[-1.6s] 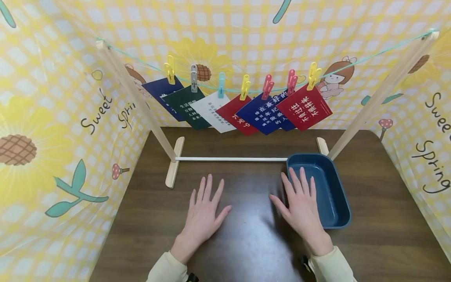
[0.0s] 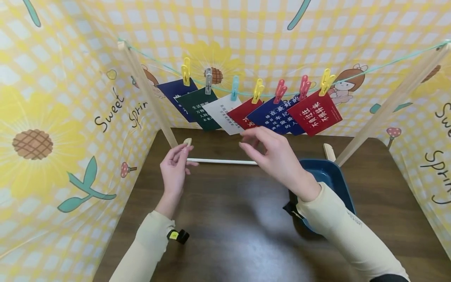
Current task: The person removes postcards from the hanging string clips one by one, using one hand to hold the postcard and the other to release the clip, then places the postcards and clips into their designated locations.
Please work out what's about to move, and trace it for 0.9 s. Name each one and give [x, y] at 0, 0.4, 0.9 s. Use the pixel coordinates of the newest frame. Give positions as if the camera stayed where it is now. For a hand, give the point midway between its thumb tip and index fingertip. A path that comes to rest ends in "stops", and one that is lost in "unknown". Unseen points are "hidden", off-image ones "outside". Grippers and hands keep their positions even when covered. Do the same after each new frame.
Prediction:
left hand: [181, 146] [176, 130] [171, 116]
right hand: [233, 143] [208, 114] [186, 69]

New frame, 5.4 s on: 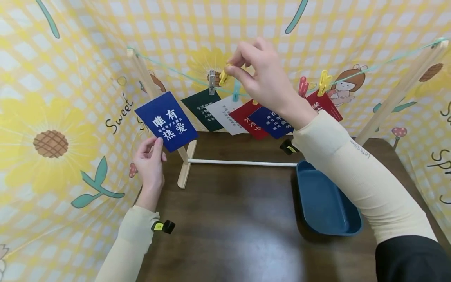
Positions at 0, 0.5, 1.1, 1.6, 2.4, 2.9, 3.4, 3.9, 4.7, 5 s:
blue postcard with four large white characters: [166, 121] [179, 127] [196, 138] [206, 144] [216, 154] [224, 162] [232, 172] [238, 180] [242, 194] [242, 197]
yellow clothespin: [225, 75] [238, 94] [251, 110] [260, 120] [267, 129] [274, 136] [285, 141] [294, 151] [309, 171] [312, 183]
left hand: [155, 137] [165, 143] [180, 151] [188, 156] [198, 164] [205, 172] [211, 180] [217, 186] [223, 197] [224, 198]
right hand: [222, 70] [235, 90] [246, 110] [254, 120] [259, 127] [266, 135] [276, 140] [286, 149] [299, 169] [302, 180]

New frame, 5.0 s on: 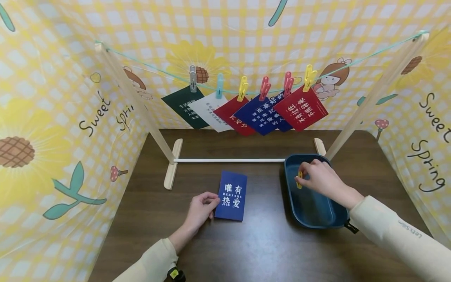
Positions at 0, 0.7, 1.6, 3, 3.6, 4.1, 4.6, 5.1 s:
blue postcard with four large white characters: [231, 196] [230, 201] [233, 206] stops
yellow clothespin: [300, 179] [302, 196] [303, 207] [306, 214] stops
left hand: [213, 198] [212, 202] [212, 209] [211, 211] [210, 211] [212, 208] [211, 199] [205, 184]
right hand: [289, 176] [290, 190] [290, 198] [290, 200] [291, 200] [291, 190] [279, 178] [263, 166]

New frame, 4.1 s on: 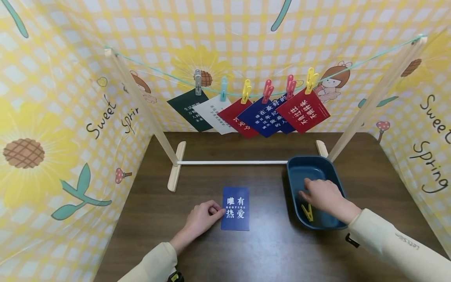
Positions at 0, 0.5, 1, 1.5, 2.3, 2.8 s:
left hand: [215, 210] [214, 200] [208, 186] [198, 162] [187, 135] [186, 126]
right hand: [294, 191] [282, 179] [267, 167] [248, 150] [214, 109] [196, 77]

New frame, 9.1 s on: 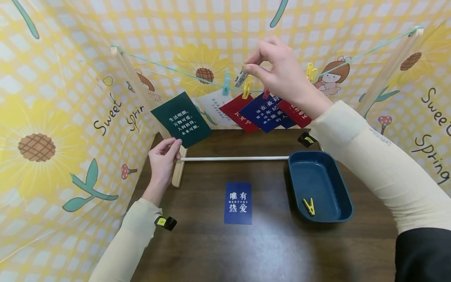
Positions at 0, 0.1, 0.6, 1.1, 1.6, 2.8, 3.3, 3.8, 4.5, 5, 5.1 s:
dark green postcard: [181, 120] [183, 121] [187, 122] [191, 124] [198, 127] [214, 137] [218, 143] [224, 147] [227, 156] [229, 161] [230, 162]
gray clothespin: [241, 78] [243, 80] [250, 88] [259, 97] [267, 105] [280, 122] [285, 128] [291, 136] [297, 146] [298, 152] [298, 152]
left hand: [174, 140] [175, 140] [179, 141] [182, 143] [187, 146] [198, 156] [201, 160] [206, 165] [208, 171] [210, 175] [210, 175]
right hand: [240, 68] [242, 69] [248, 77] [256, 88] [264, 100] [276, 121] [280, 128] [285, 135] [288, 144] [289, 149] [290, 150]

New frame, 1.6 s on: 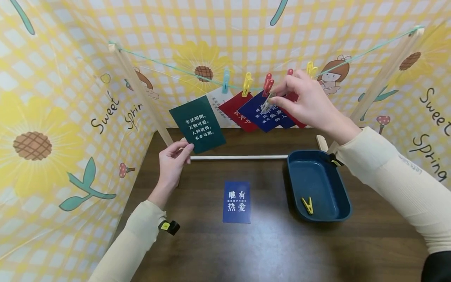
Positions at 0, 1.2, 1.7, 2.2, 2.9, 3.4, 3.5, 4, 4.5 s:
dark green postcard: [197, 125] [213, 136] [217, 141] [223, 146] [226, 155] [228, 160] [229, 161] [230, 164] [233, 170]
gray clothespin: [267, 104] [279, 121] [285, 128] [291, 136] [296, 146] [297, 151] [298, 152] [300, 160] [303, 166]
left hand: [186, 145] [197, 155] [200, 159] [205, 164] [207, 170] [208, 174] [209, 174] [210, 177] [213, 182]
right hand: [264, 99] [275, 121] [279, 127] [284, 134] [288, 143] [288, 148] [289, 149] [290, 157] [294, 163]

